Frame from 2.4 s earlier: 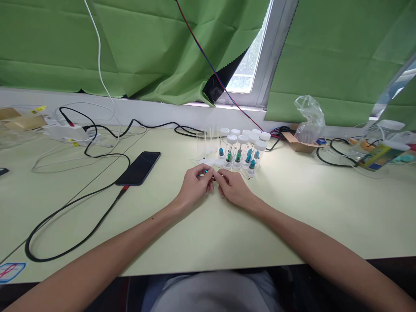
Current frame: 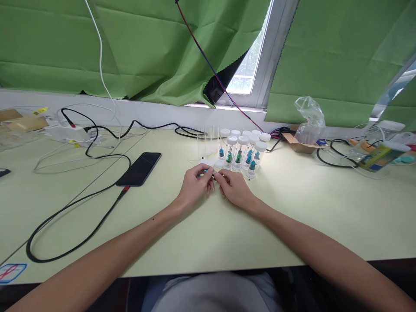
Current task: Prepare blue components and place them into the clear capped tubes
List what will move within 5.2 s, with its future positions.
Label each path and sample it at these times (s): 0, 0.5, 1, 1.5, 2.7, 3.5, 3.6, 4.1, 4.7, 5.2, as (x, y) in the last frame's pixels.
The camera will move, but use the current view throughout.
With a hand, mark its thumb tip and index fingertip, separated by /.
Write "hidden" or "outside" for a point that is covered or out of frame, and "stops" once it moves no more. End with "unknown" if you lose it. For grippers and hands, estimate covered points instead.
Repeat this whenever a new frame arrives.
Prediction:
right hand: (215, 173)/(219, 187) (214, 174)/(219, 187) (215, 175)/(221, 189) (215, 175)/(221, 189) (216, 173)/(219, 190) (215, 174)/(216, 181) (215, 173)/(218, 184) (213, 178)/(216, 177) (213, 179)/(216, 177) (218, 171)/(221, 183)

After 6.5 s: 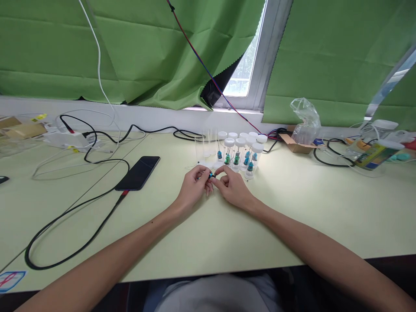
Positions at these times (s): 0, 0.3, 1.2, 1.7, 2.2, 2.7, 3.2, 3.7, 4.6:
right hand: (212, 178)/(215, 177) (215, 173)/(218, 187) (212, 177)/(215, 180) (214, 173)/(218, 189) (213, 176)/(217, 186) (212, 178)/(215, 183) (211, 181)/(215, 179) (214, 175)/(216, 183) (211, 181)/(214, 177)

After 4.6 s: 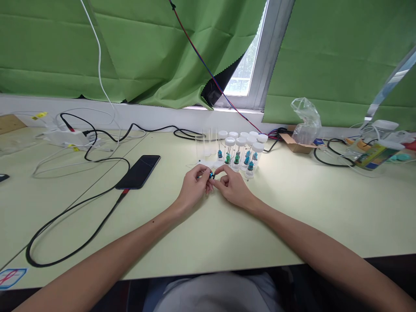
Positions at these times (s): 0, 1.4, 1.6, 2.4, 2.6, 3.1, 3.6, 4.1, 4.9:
right hand: (211, 180)/(215, 177) (212, 177)/(214, 178) (211, 181)/(215, 178) (211, 181)/(215, 179) (212, 178)/(216, 185) (212, 180)/(214, 178) (214, 174)/(219, 188) (211, 178)/(214, 182) (211, 179)/(214, 181)

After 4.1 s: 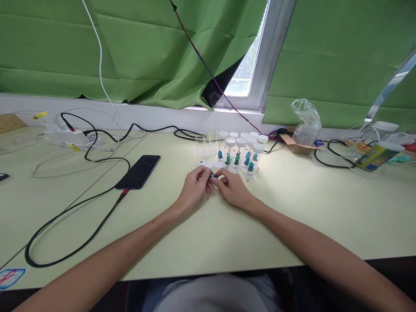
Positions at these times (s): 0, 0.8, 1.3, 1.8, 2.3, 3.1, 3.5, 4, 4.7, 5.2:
blue component with wire leads: (212, 176) (212, 176) (213, 176) (213, 177) (212, 177) (223, 193) (224, 196) (226, 192) (222, 175) (222, 178)
left hand: (213, 170)/(213, 177) (214, 170)/(214, 177) (215, 170)/(214, 178) (215, 171)/(214, 179) (215, 171)/(214, 178) (225, 183)/(225, 193) (225, 185)/(225, 197) (225, 188)/(229, 187) (219, 181)/(222, 174) (203, 168)/(209, 162)
right hand: (212, 178)/(214, 182) (211, 179)/(214, 181) (212, 179)/(215, 183) (213, 178)/(217, 185) (213, 174)/(216, 182) (218, 171)/(218, 179) (219, 172)/(219, 178) (224, 166)/(225, 175) stops

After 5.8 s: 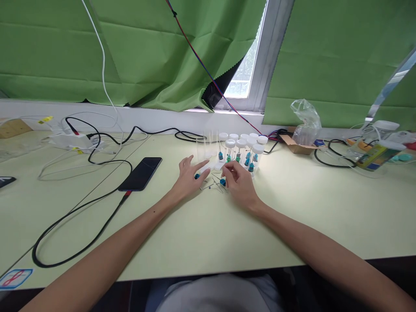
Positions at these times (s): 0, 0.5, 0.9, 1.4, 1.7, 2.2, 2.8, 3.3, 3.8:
clear plastic tube: (202, 150) (202, 150) (202, 150) (201, 148) (203, 150) (210, 156) (215, 168) (220, 175) (217, 176)
left hand: (209, 170)/(209, 161) (206, 165)/(208, 159) (206, 165)/(207, 158) (199, 161)/(205, 156) (201, 163)/(209, 159) (210, 171)/(218, 165) (217, 181)/(222, 163) (221, 186)/(223, 165) (218, 189)/(223, 168)
right hand: (224, 168)/(223, 173) (222, 170)/(221, 172) (221, 171)/(221, 173) (221, 172)/(220, 174) (220, 173)/(220, 175) (222, 171)/(222, 171) (230, 164)/(231, 164) stops

